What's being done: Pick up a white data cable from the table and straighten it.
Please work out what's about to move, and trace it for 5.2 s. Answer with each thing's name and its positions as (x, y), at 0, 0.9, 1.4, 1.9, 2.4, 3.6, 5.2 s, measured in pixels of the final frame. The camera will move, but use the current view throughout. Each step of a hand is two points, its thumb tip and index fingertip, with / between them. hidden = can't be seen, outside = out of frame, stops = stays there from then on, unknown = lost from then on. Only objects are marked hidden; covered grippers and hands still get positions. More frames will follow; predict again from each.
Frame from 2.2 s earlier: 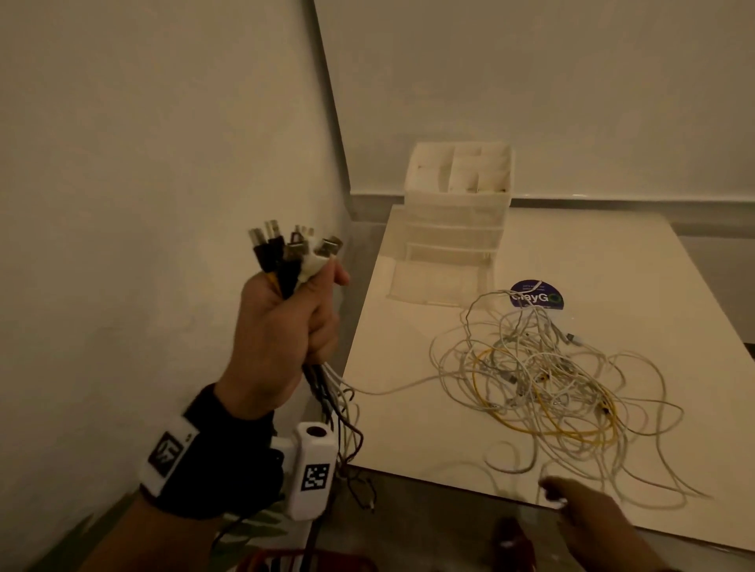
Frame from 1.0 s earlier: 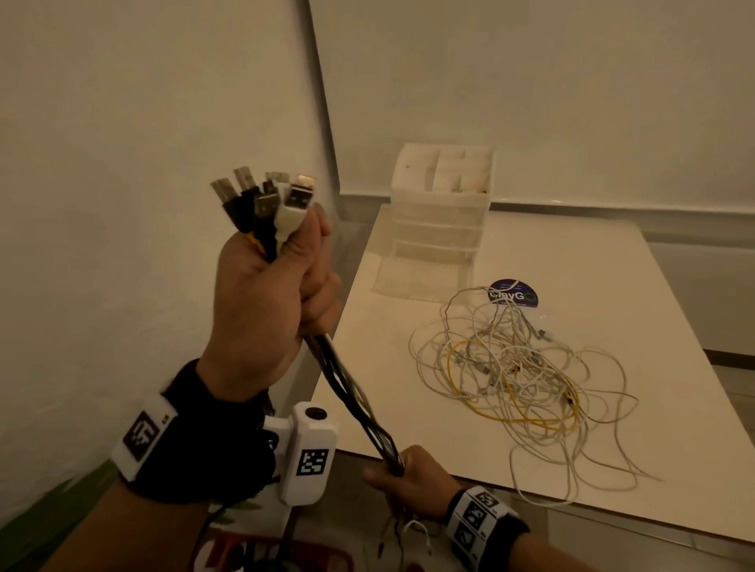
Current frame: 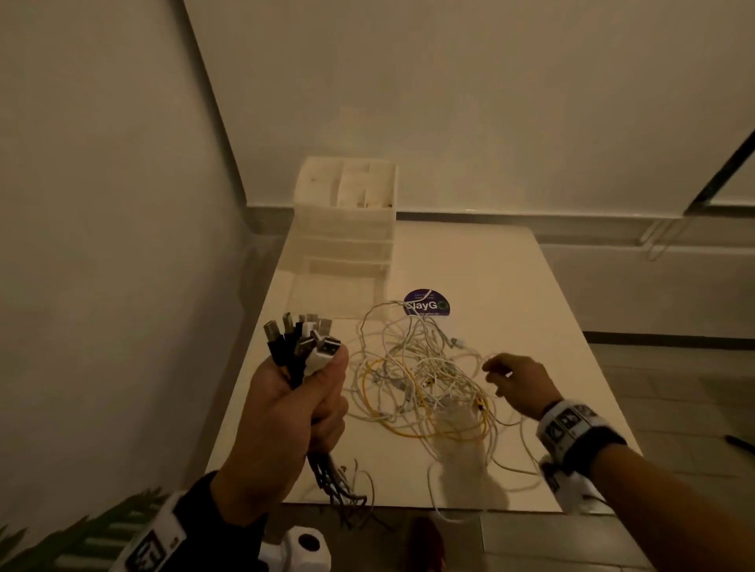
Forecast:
bundle of black and white cables: (307, 395) (306, 317) (294, 331) (277, 351) (177, 308) (297, 269) (217, 341)
white data cable: hidden (469, 330) (434, 250) (308, 329) (302, 347) (369, 301) (352, 351)
left hand: (343, 362)/(319, 396) (330, 289)/(317, 321) (309, 267)/(332, 304) (311, 303)/(326, 312) (172, 234)/(197, 295) (338, 236)/(326, 262) (262, 305)/(252, 311)
right hand: (496, 377)/(484, 374) (476, 335)/(481, 340) (433, 227)/(419, 219) (302, 346)/(318, 327) (336, 366)/(339, 375) (374, 319)/(373, 326) (396, 409)/(383, 421)

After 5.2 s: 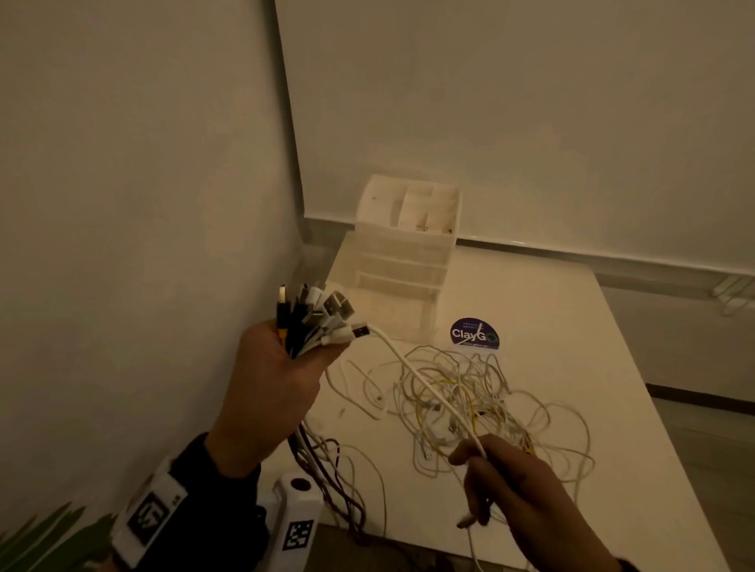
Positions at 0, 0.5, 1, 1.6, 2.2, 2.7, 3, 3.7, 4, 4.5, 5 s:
bundle of black and white cables: (304, 366) (282, 394) (250, 395) (282, 423) (277, 445) (287, 435) (301, 434) (326, 431) (357, 412) (337, 394) (316, 394)
white data cable: (431, 392) (327, 512) (322, 551) (307, 507) hidden hidden hidden hidden hidden hidden hidden
white data cable: hidden hidden hidden hidden hidden hidden (442, 410) (482, 363) (462, 312) (387, 412) (390, 461)
left hand: (348, 333)/(342, 340) (325, 369)/(321, 381) (291, 345)/(302, 360) (316, 392)/(322, 407) (325, 419)/(323, 418) (330, 418)/(321, 435) (347, 411)/(332, 426) (362, 400)/(368, 415) (380, 370)/(394, 402) (348, 338)/(369, 345) (335, 345)/(350, 359)

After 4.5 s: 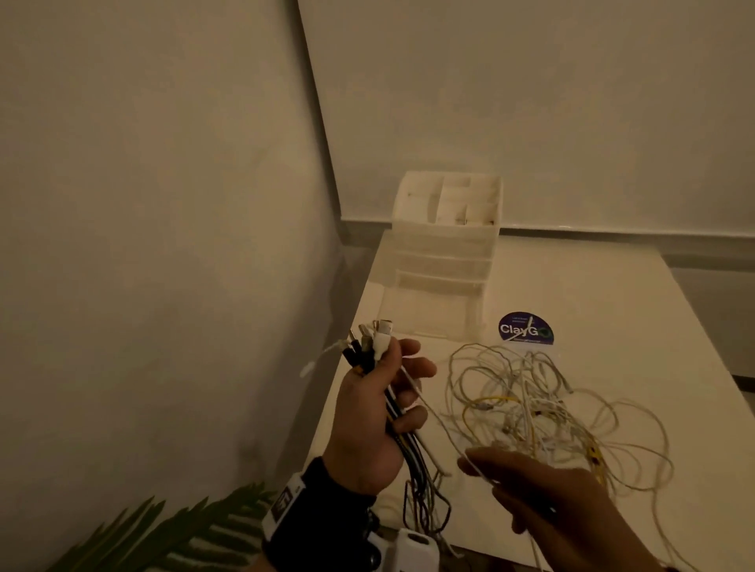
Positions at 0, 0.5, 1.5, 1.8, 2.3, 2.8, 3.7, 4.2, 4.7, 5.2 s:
bundle of black and white cables: (387, 401) (367, 402) (443, 437) (417, 398) (301, 374) (332, 354) (299, 385) (308, 411) (318, 439) (328, 470)
white data cable: (439, 419) (446, 469) (476, 455) (465, 435) (427, 361) (460, 448) (433, 385) (422, 437) (408, 499) outside
left hand: (395, 344)/(417, 350) (382, 352)/(398, 365) (470, 448)/(477, 444) (427, 401)/(436, 416) (316, 341)/(328, 364) (367, 322)/(372, 332) (319, 338)/(326, 349) unknown
right hand: (493, 487)/(465, 453) outside/(492, 565) (474, 452)/(469, 478) (479, 446)/(476, 469) (546, 368)/(548, 387) (522, 287)/(518, 303) (538, 427)/(530, 454) unknown

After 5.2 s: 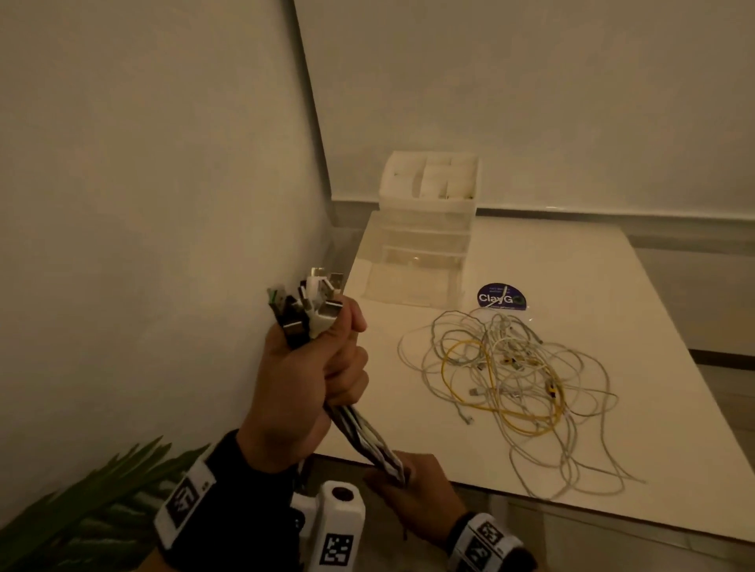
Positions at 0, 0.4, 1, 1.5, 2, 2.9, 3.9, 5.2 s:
bundle of black and white cables: (324, 372) (352, 368) (331, 336) (340, 318) (389, 310) (439, 293) (372, 255) (395, 260)
white data cable: (377, 446) (401, 435) hidden hidden hidden hidden hidden hidden
white data cable: hidden hidden hidden (472, 367) (507, 255) (457, 258) (448, 319) (470, 231)
left hand: (353, 309)/(361, 333) (383, 301)/(387, 319) (360, 293)/(368, 313) (364, 283)/(365, 307) (411, 278)/(424, 273) (456, 253)/(470, 242) (417, 255)/(406, 256) (405, 261)/(419, 246)
right hand: (364, 474)/(387, 498) (388, 507)/(387, 493) (456, 414)/(471, 393) (494, 388)/(477, 370) (504, 242)/(508, 234) (458, 266)/(458, 259) (499, 319)/(501, 337) (507, 268)/(504, 285)

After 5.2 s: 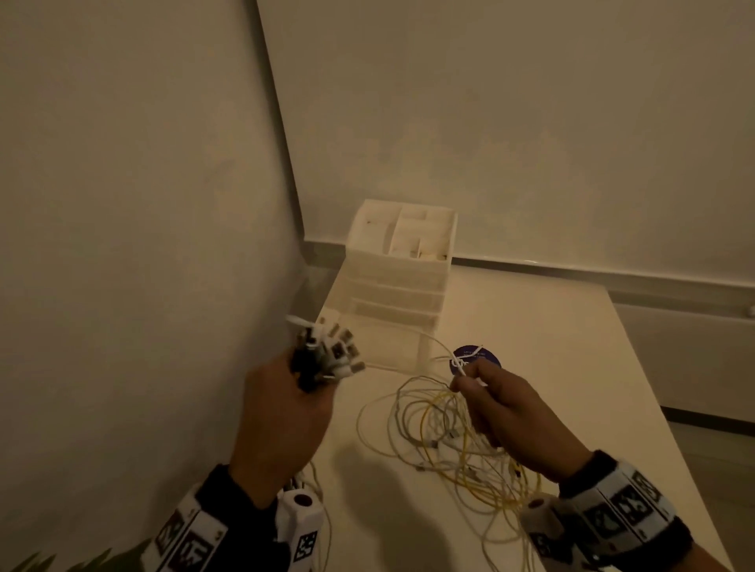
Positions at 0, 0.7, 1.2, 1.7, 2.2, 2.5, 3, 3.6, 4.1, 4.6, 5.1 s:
bundle of black and white cables: (321, 372) (308, 487) (298, 480) (286, 473) (273, 465) (294, 447) (295, 431) (351, 423) (354, 430) (330, 397) (217, 384)
white data cable: (419, 334) (373, 521) hidden hidden hidden hidden hidden hidden hidden hidden hidden
white data cable: hidden hidden hidden hidden (431, 449) (445, 444) (477, 355) (412, 382) (392, 401) (374, 418) (370, 463)
left hand: (337, 367)/(348, 359) (320, 492)/(338, 499) unknown
right hand: (463, 378)/(458, 399) (389, 540)/outside unknown

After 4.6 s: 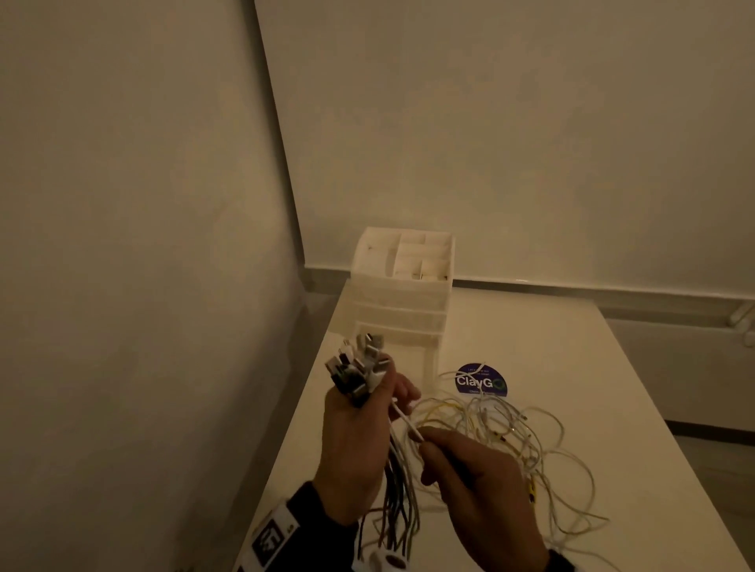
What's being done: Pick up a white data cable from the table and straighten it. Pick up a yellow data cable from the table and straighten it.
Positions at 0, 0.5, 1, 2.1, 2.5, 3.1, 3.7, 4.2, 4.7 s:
bundle of black and white cables: (372, 407) (282, 391) (435, 415) (350, 381) hidden hidden (320, 516) (344, 463) (382, 391)
white data cable: (410, 427) (406, 474) (474, 418) (451, 337) hidden hidden hidden hidden hidden
yellow data cable: (495, 448) (495, 448) (495, 448) (495, 448) (495, 448) (495, 448) (510, 554) (537, 473) (525, 395)
left hand: (392, 365)/(411, 396) (332, 346)/(327, 374) (462, 419)/(464, 423) (375, 383)/(372, 399) unknown
right hand: (419, 447)/(408, 441) (470, 493)/(479, 521) (463, 402)/(465, 421) (519, 385)/(507, 409) unknown

